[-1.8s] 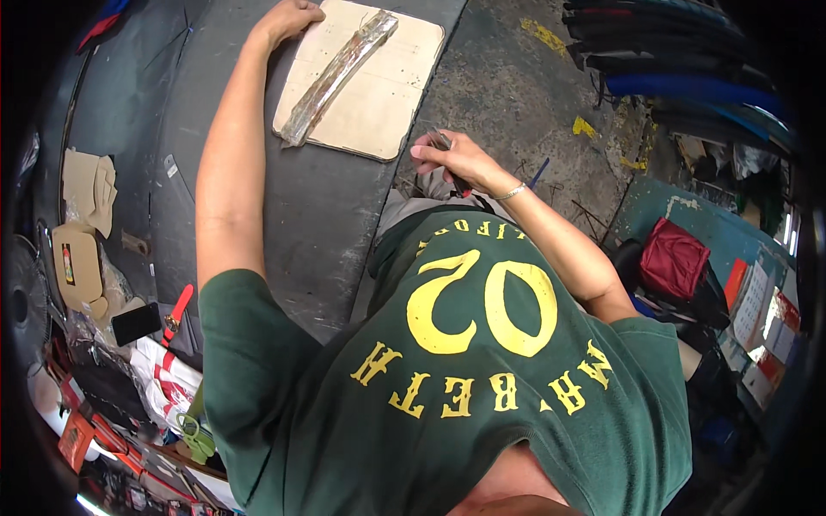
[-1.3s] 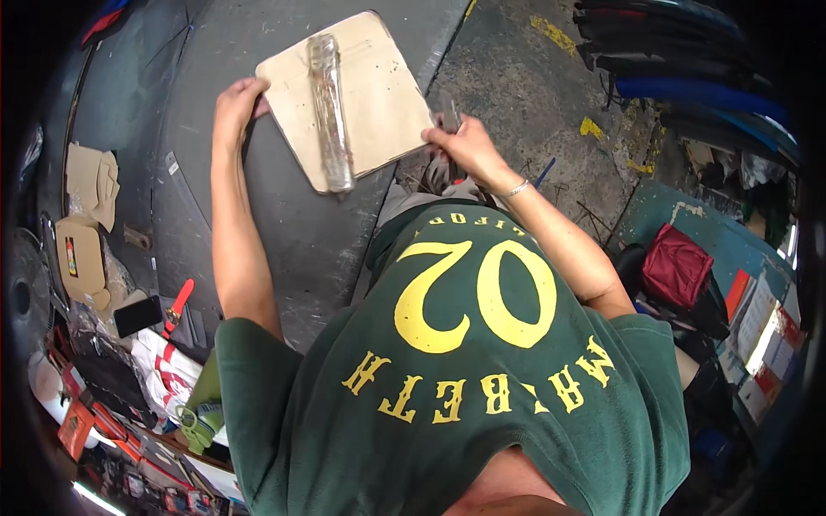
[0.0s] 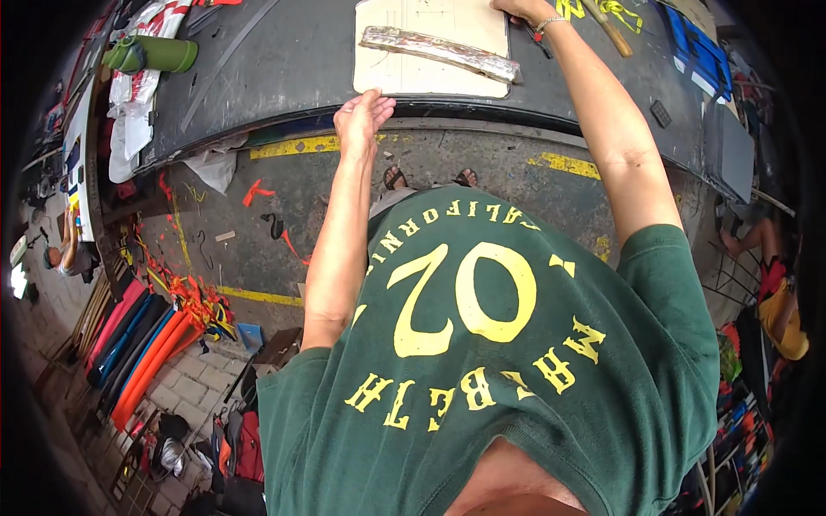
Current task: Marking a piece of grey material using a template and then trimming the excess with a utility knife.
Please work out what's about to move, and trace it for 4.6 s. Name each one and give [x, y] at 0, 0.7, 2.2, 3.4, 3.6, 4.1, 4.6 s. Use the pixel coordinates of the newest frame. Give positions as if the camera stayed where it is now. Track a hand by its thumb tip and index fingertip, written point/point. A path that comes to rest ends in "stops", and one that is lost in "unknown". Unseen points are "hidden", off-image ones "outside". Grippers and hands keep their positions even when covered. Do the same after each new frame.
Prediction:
tan cardboard template: [432, 43] [431, 52] [472, 37] [486, 68] stops
utility knife with red end: [538, 35] [542, 106] [517, 164] [484, 83] stops
left hand: [379, 89]/[382, 91] [366, 84]/[352, 78] [404, 57]/[398, 44] [469, 71]/[454, 59] stops
right hand: [506, 6]/[506, 13] [518, 97]/[526, 98] [516, 152]/[516, 151] [489, 91]/[492, 88] stops

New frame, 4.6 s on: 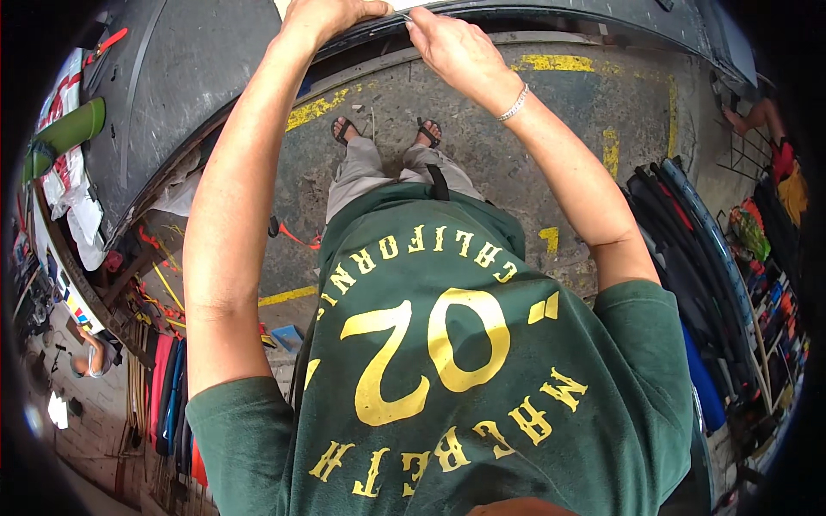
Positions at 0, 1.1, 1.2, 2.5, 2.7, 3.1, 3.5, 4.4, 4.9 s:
utility knife with red end: [407, 17] [403, 20] [403, 21] [502, 69] [505, 69] [508, 68] [469, 133] [504, 102] [472, 36]
left hand: [382, 11]/outside [379, 9]/outside [380, 9]/outside [492, 68]/[517, 65] [494, 69]/[519, 66] [497, 72]/[521, 69] [499, 71]/[520, 67] [487, 11]/[464, 3] [457, 16]/[453, 3]
right hand: [417, 28]/[424, 25] [408, 29]/[420, 26] [409, 29]/[421, 26] [497, 73]/[496, 82] [499, 74]/[498, 83] [500, 78]/[498, 85] [511, 77]/[500, 85] [506, 108]/[508, 104] [482, 50]/[482, 35]

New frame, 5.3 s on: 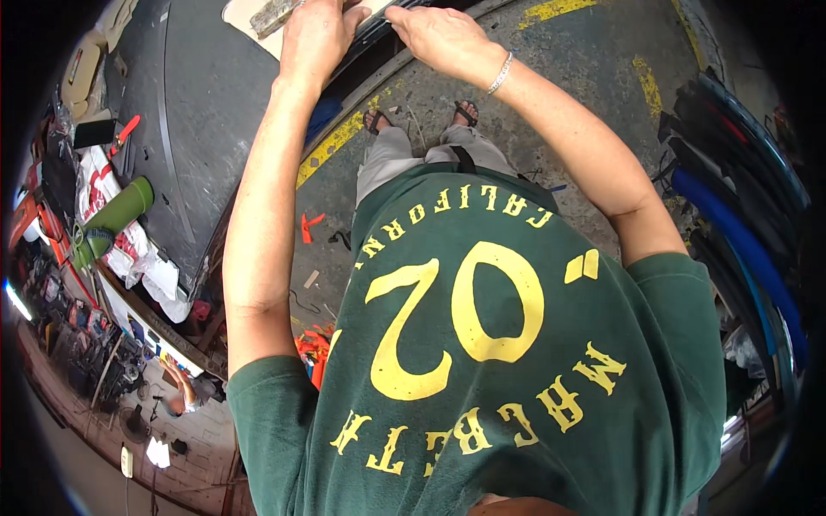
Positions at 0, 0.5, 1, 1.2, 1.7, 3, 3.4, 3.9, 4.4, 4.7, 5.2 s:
tan cardboard template: [284, 18] [284, 18] [284, 18] [284, 18] [284, 18] [284, 18] [284, 18] [284, 18] [284, 18] outside hidden
worn metal bar weight: [274, 15] [274, 15] [274, 15] [274, 15] [274, 15] outside outside outside outside stops
utility knife with red end: [390, 21] [479, 81] [457, 36] [459, 35] hidden hidden hidden hidden hidden hidden hidden
grey material sheet: hidden hidden hidden hidden hidden hidden [332, 75] [301, 63] [309, 61] [316, 50] [374, 1]
left hand: [365, 12]/[355, 2] [442, 15]/outside [445, 24]/[456, 8] [447, 24]/[457, 8] [448, 26]/[461, 11] [347, 39]/[334, 39] [309, 13]/[257, 30] [306, 24]/[269, 26] [302, 33]/[263, 53] [317, 48]/[309, 62] [317, 37]/[312, 42]
right hand: [402, 31]/[406, 23] [465, 49]/[472, 58] [443, 43]/[449, 51] [445, 44]/[451, 53] [448, 47]/[455, 55] outside outside outside outside outside unknown

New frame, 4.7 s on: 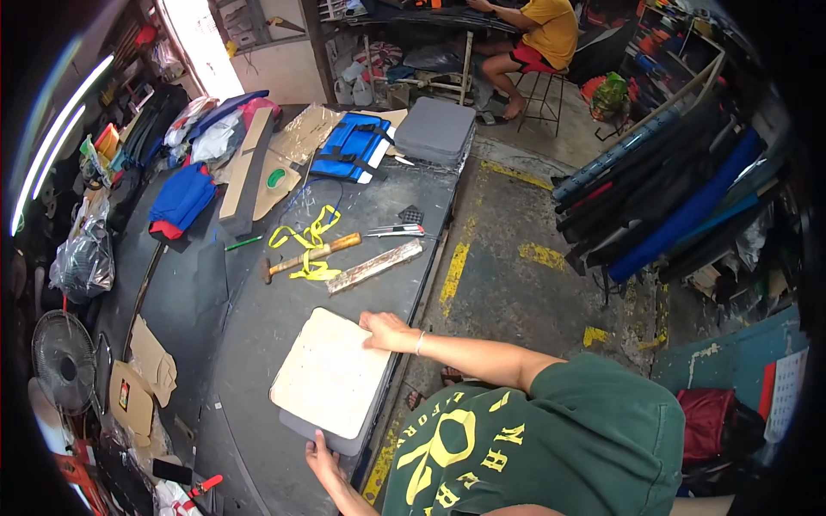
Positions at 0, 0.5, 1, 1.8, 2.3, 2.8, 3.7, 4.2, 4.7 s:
tan cardboard template: [330, 373] [418, 194] [503, 176] [575, 202] [536, 131] [438, 108] [437, 122] stops
grey material sheet: [319, 430] [334, 390] [313, 373] [425, 99] [428, 135] [404, 166] hidden hidden hidden
left hand: [319, 431]/[319, 437] [316, 426]/[314, 427] [283, 411]/[276, 405] [405, 114]/[392, 116] [417, 148]/[402, 152] [410, 155]/[392, 163] [454, 155]/[427, 150] [459, 160]/[426, 157] [465, 148]/[425, 150]
right hand: [368, 342]/[369, 325] [475, 200]/[476, 193] [543, 192]/[541, 188] [607, 224]/[607, 223] [572, 151]/[571, 149] [458, 103]/[453, 102] [453, 113]/[450, 109] stops

